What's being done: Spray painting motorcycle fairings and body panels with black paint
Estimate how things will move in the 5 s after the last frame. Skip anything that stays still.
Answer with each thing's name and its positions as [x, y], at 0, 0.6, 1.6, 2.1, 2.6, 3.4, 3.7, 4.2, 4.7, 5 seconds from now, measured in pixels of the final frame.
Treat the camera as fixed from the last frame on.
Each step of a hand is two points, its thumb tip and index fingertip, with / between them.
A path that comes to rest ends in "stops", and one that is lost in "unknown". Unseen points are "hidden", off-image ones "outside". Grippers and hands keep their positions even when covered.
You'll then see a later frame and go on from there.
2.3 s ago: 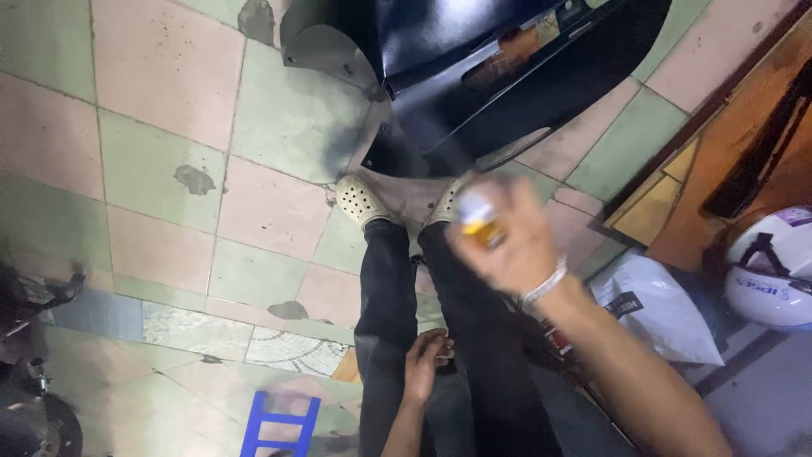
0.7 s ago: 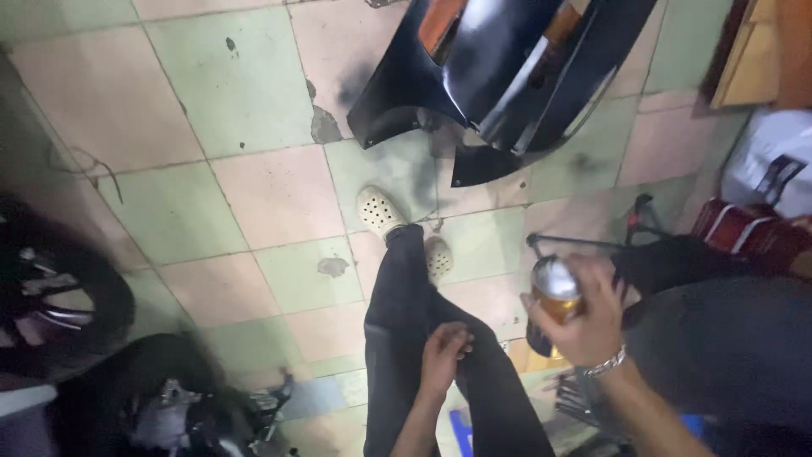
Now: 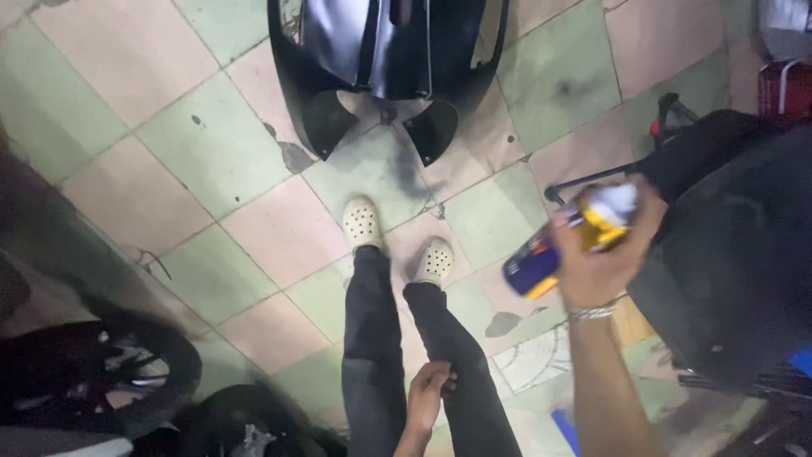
gold and blue spray paint can: [574, 237] [472, 210] [526, 197] [492, 230] [470, 221] [375, 210] [342, 231] [300, 237] [284, 250] [273, 250]
left hand: [444, 370]/[451, 366] [414, 354]/[418, 354] [424, 349]/[428, 354] [424, 352]/[427, 352] [435, 357]/[439, 355] [351, 325]/[357, 321] [343, 324]/[348, 320] [315, 321]/[323, 315] [261, 295]/[269, 287] [255, 313]/[261, 293]
right hand: [554, 218]/[632, 185] [455, 202]/[495, 181] [512, 184]/[562, 168] [468, 216]/[492, 186] [450, 211]/[487, 174] [361, 200]/[379, 182] [339, 213]/[339, 198] [290, 234]/[291, 203] [277, 248]/[279, 219] [264, 241]/[272, 215]

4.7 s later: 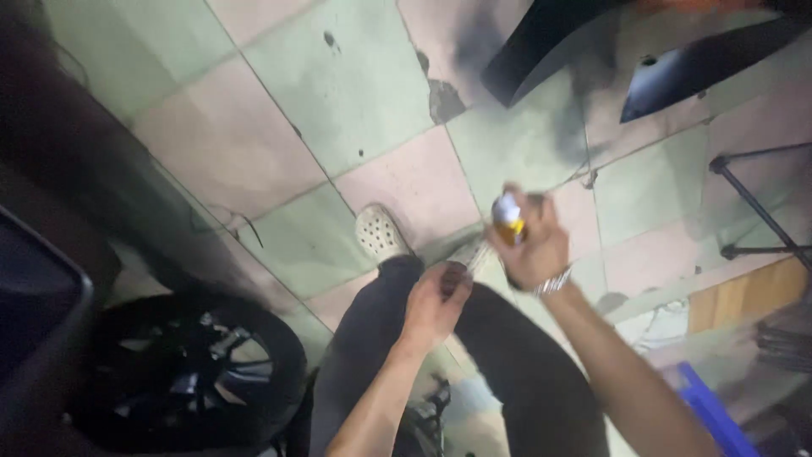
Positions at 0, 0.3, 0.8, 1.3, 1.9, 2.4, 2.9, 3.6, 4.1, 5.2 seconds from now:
gold and blue spray paint can: [510, 227] [528, 229] [452, 183] [436, 164] [437, 151] [531, 119] [508, 131] [581, 213] [598, 70] outside
left hand: [467, 283]/[463, 270] [456, 305]/[455, 279] [372, 249]/[385, 237] [344, 238]/[359, 230] [338, 232]/[340, 225] [332, 235]/[341, 225] [322, 229]/[342, 218] [376, 201]/[405, 182] [462, 125]/[450, 102] outside
right hand: [489, 222]/[514, 184] [504, 215]/[541, 180] [440, 167]/[473, 143] [426, 150]/[458, 132] [423, 139]/[454, 121] [517, 92]/[582, 83] [493, 102]/[555, 96] [582, 206]/[624, 216] [559, 53]/outside outside

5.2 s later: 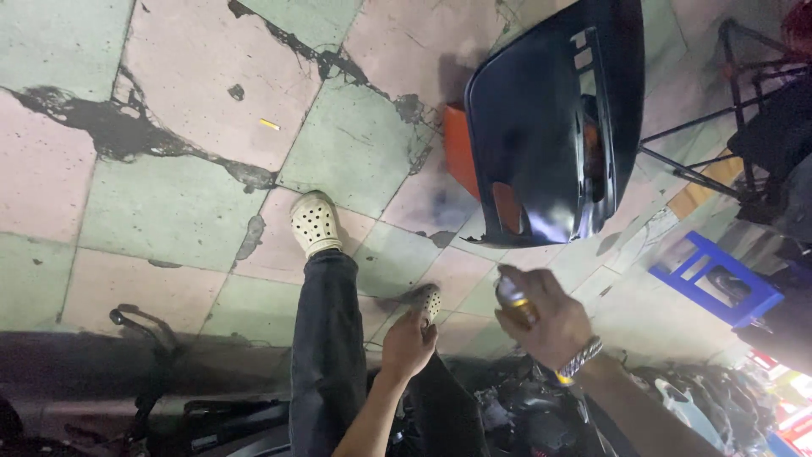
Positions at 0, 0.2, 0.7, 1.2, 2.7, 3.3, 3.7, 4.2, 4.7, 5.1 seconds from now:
gold and blue spray paint can: [523, 312] [526, 246] [515, 297] [645, 203] [629, 162] [650, 149] [605, 227] [569, 243] [589, 268] [579, 223]
left hand: [434, 326]/[427, 323] [433, 324]/[426, 317] [429, 316]/[421, 311] [417, 318]/[413, 308] [447, 315]/[438, 309] [459, 306]/[447, 301] [459, 308]/[450, 304] [460, 307]/[453, 304] [474, 308]/[468, 304] [461, 299]/[447, 293]
right hand: [498, 302]/[505, 265] [492, 239]/[514, 211] [493, 294]/[495, 256] [615, 177]/[692, 116] [605, 162]/[637, 123] [623, 144]/[657, 112] [578, 226]/[607, 180] [544, 247]/[572, 189] [568, 265]/[588, 221] [561, 228]/[596, 197]

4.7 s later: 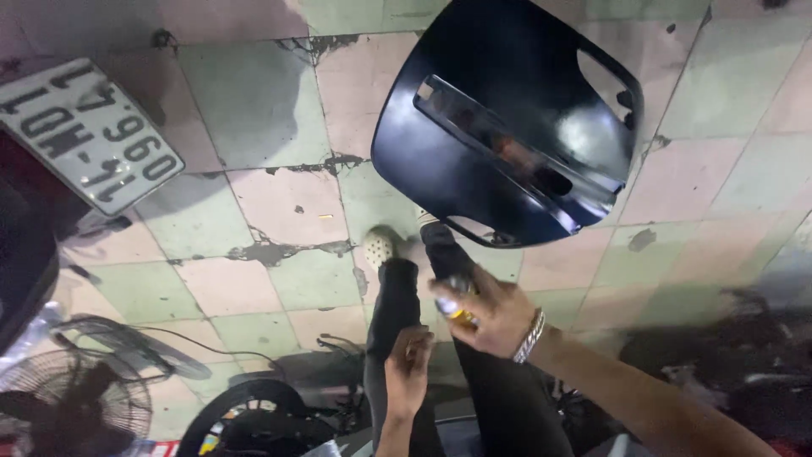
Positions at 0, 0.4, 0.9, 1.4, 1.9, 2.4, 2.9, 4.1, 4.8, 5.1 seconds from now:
gold and blue spray paint can: [459, 310] [448, 269] [559, 273] [605, 264] [616, 158] [504, 89] [535, 149] [549, 388] outside outside
left hand: [428, 340]/[430, 335] [403, 339]/[403, 333] [321, 309]/[325, 301] [392, 289]/[388, 284] [313, 175]/[313, 175] [289, 148]/[289, 152] [286, 141]/[285, 144] [363, 357]/[362, 349] [439, 414]/[435, 399] outside
right hand: [448, 308]/[439, 273] [438, 276]/[453, 244] [552, 244]/[603, 242] [600, 233]/[642, 235] [600, 123]/[648, 132] [474, 81]/[525, 57] [518, 135]/[541, 129] [560, 371]/[573, 367] outside outside

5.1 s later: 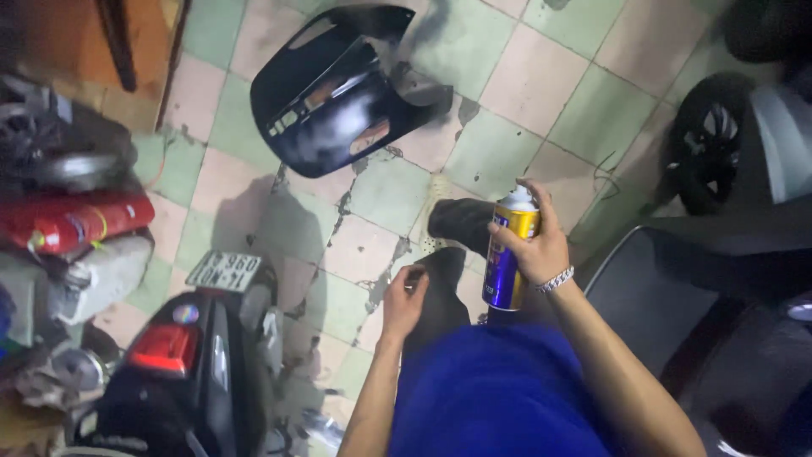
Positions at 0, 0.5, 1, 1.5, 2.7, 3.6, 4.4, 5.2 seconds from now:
gold and blue spray paint can: [511, 251] [533, 274] [606, 157] [505, 194] [309, 201] [326, 170] [302, 186] [354, 193]
left hand: [426, 275]/[423, 267] [465, 292]/[453, 277] [467, 295]/[450, 283] [421, 290]/[413, 278] [342, 294]/[348, 292] [338, 287]/[342, 285] [343, 288]/[347, 287] [346, 293]/[348, 292]
right hand: [487, 227]/[523, 181] [499, 260]/[512, 196] [584, 139]/[618, 38] [482, 176]/[528, 97] [303, 206]/[311, 188] [315, 170]/[326, 151] [297, 190]/[295, 182] [347, 192]/[355, 187]

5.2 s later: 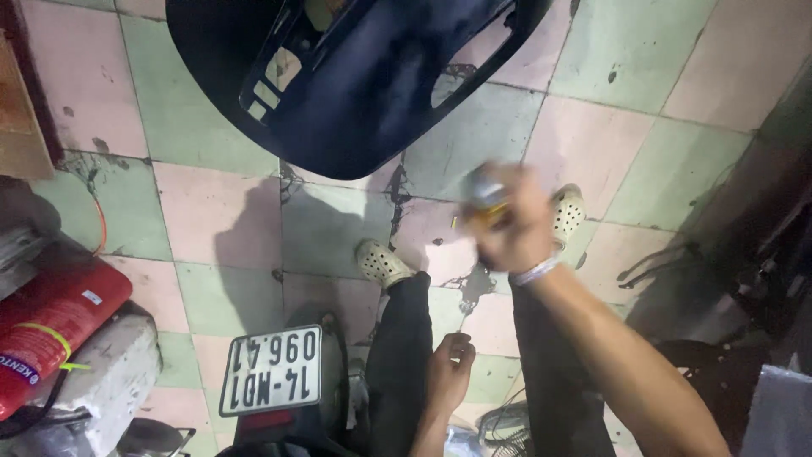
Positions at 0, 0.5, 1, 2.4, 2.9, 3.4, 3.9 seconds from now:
gold and blue spray paint can: [488, 211] [603, 264] [545, 102] outside hidden hidden hidden
left hand: [471, 347]/[471, 341] [499, 367]/[497, 358] [454, 328]/[454, 320] [403, 300]/[405, 296] [406, 274]/[412, 272] [558, 215]/[552, 218] outside
right hand: [471, 212]/[486, 196] [570, 259]/[622, 194] [494, 120]/[564, 39] outside unknown

